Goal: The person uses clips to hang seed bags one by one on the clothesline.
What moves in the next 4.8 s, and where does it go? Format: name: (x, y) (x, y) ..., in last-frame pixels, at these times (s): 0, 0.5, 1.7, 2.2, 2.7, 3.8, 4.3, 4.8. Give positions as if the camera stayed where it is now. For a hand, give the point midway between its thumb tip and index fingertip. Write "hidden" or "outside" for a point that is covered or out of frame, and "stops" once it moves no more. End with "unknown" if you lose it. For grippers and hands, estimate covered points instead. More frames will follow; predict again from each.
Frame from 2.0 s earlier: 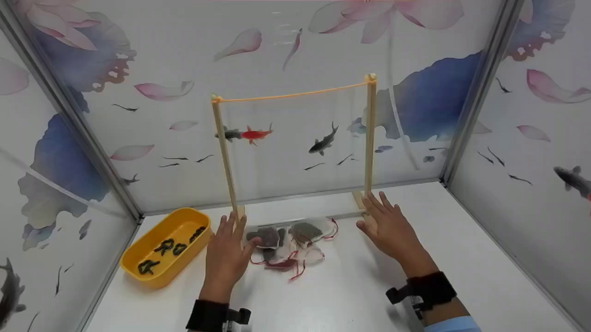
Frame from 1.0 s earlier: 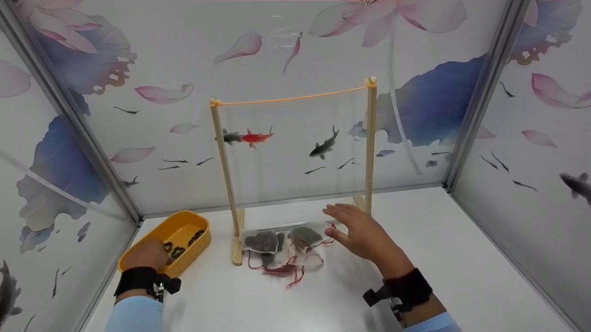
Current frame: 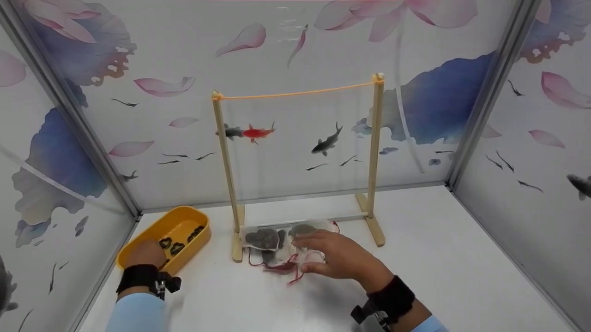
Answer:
dark green clip: hidden hidden (303, 225) (320, 219) (322, 221) (321, 198) (283, 93) (266, 105)
mesh bag of brown seeds: (262, 238) (262, 238) (262, 238) (262, 238) (271, 238) (255, 213) (251, 144) (264, 137)
left hand: (166, 255) (174, 250) (311, 223) (249, 240) (258, 238) (257, 197) (255, 122) (263, 109)
right hand: (302, 255) (303, 254) (312, 233) (329, 220) (330, 222) (331, 193) (294, 91) (272, 96)

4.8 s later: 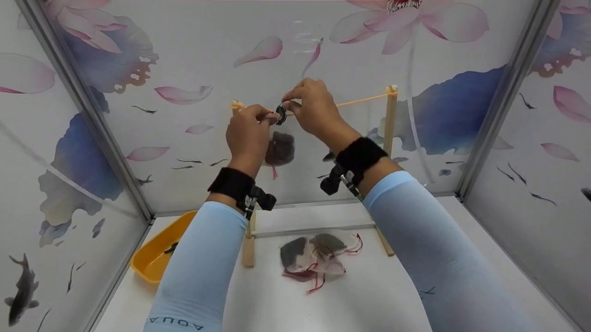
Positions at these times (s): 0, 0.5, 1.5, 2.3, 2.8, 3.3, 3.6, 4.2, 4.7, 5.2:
dark green clip: (281, 114) (284, 131) stops
dark green clip: (191, 251) (191, 251) (191, 251) (217, 226) (229, 214) (307, 214) (316, 217) (321, 218) (320, 224) (326, 218)
mesh bag of brown seeds: (280, 146) (283, 165) (289, 165) stops
mesh bag of dark gray seeds: (294, 251) (294, 251) (294, 251) (294, 251) (294, 251) (294, 251) (294, 251) (294, 251) (303, 243) (298, 241)
left hand: (279, 118) (272, 139) unknown
right hand: (288, 106) (309, 125) (385, 245) (385, 244) (376, 237) (326, 226) (317, 230) (330, 227) (333, 228) (339, 223)

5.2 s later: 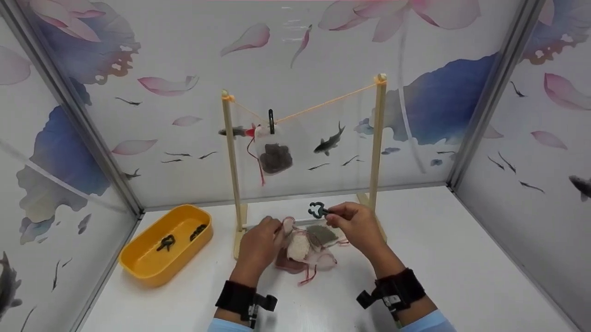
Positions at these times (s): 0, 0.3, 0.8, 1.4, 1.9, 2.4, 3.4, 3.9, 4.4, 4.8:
dark green clip: (318, 210) (316, 184) (281, 115) (269, 114) (271, 113) (270, 119) stops
dark green clip: (166, 243) (166, 243) (166, 243) (166, 243) (166, 243) (166, 243) (166, 243) (166, 243) (170, 240) (175, 230)
mesh bag of dark gray seeds: (284, 234) (267, 223) (245, 159) (254, 157) (256, 155) (258, 159) (262, 164) stops
left hand: (287, 231) (264, 205) (247, 133) (261, 127) (261, 124) (262, 132) (207, 224) (176, 251) (180, 248) (190, 245)
right hand: (330, 215) (329, 187) (293, 115) (275, 108) (278, 106) (276, 117) (377, 231) unknown

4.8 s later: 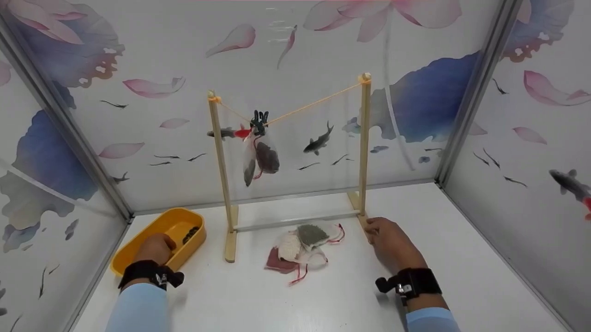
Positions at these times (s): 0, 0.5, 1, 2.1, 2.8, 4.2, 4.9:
dark green clip: (164, 232) (169, 221) (239, 213) (292, 215) (291, 216) (318, 204) (287, 149)
mesh bag of white seeds: (289, 245) (289, 245) (289, 245) (289, 245) (289, 245) (293, 237) (226, 171)
left hand: (180, 248) (184, 219) (241, 209) (288, 220) (289, 222) (294, 225) (224, 156)
right hand: (370, 229) (370, 228) (365, 230) (299, 228) (303, 222) (330, 205) (298, 150)

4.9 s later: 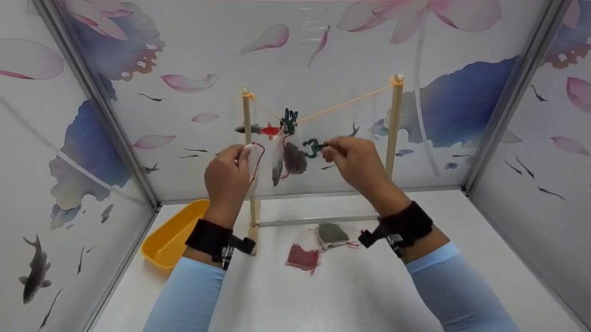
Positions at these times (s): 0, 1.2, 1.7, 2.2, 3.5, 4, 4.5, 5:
dark green clip: (314, 148) (286, 118) (280, 123) stops
dark green clip: (217, 226) (217, 226) (217, 226) (217, 226) (217, 226) (212, 226) (207, 225) (211, 203)
mesh bag of white seeds: (253, 166) (272, 150) (270, 155) stops
left hand: (254, 151) (276, 130) (249, 162) (241, 215) unknown
right hand: (327, 149) (288, 118) (345, 147) (386, 221) (389, 236) (391, 235) (386, 237) (391, 239)

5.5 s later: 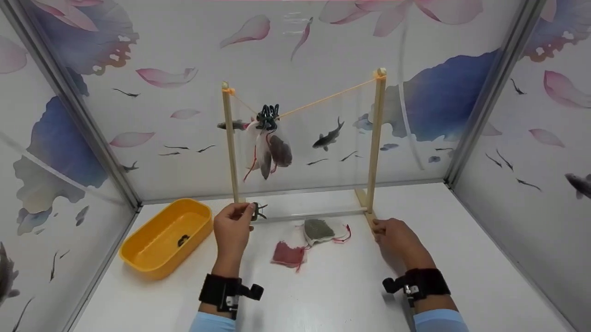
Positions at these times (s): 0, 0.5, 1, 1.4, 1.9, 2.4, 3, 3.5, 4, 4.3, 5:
dark green clip: (258, 211) (284, 218) (304, 224) (305, 224) (315, 219) (319, 216) (320, 160) (308, 102) (300, 111) (300, 115) (298, 118)
mesh bag of red seeds: (288, 254) (288, 254) (288, 254) (288, 254) (288, 254) (296, 258) (302, 190) (295, 153) (298, 147) (300, 152) (301, 154)
left hand: (257, 205) (284, 211) (304, 218) (304, 219) (295, 228) (297, 228) (300, 179) (294, 132) (292, 127) (295, 137) (295, 212)
right hand: (376, 233) (352, 223) (311, 225) (313, 225) (325, 222) (329, 218) (332, 161) (316, 96) (306, 106) (308, 113) (367, 204)

